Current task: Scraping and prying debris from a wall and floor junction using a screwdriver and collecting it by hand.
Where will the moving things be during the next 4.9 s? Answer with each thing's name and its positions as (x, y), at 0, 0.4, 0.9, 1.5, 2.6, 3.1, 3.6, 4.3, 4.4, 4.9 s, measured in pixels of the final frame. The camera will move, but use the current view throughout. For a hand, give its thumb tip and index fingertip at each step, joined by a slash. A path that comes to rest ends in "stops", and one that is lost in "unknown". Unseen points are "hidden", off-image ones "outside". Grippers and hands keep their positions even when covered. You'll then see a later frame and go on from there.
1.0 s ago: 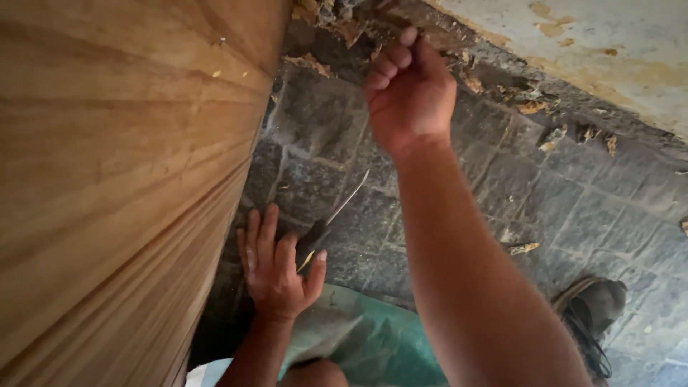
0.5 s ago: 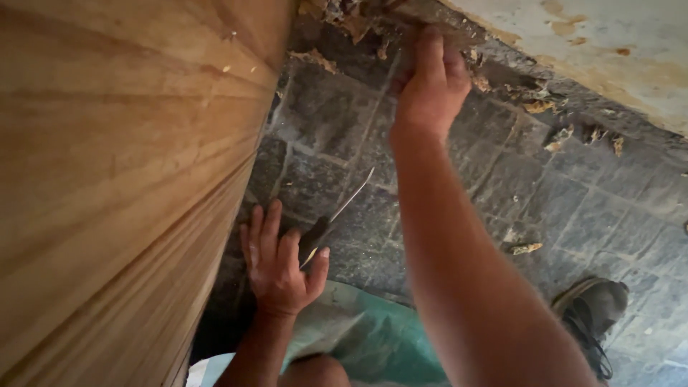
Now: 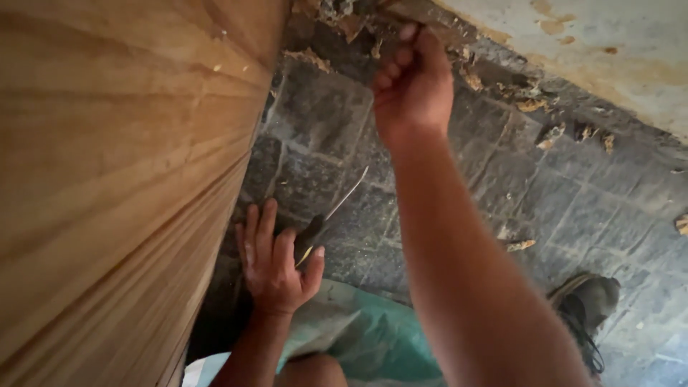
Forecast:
black and yellow screwdriver: (324, 219) (324, 222) (373, 122) (374, 123) (371, 117) (374, 117) (377, 119) (372, 115) (369, 117) (379, 121)
left hand: (318, 251)/(295, 236) (316, 252)/(295, 235) (368, 173)/(355, 147) (367, 170)/(355, 144) (364, 161)/(346, 133) (372, 168)/(347, 145) (352, 156)/(352, 151) (365, 171)/(334, 145) (333, 153)/(335, 160) (363, 160)/(350, 149)
right hand: (422, 34)/(409, 40) (432, 48)/(418, 72) (386, 112)/(375, 101) (393, 109)/(379, 94) (388, 102)/(379, 89) (392, 101)/(382, 86) (393, 94)/(373, 93) (392, 79)/(384, 91) (392, 75)/(385, 84) (396, 76)/(390, 97)

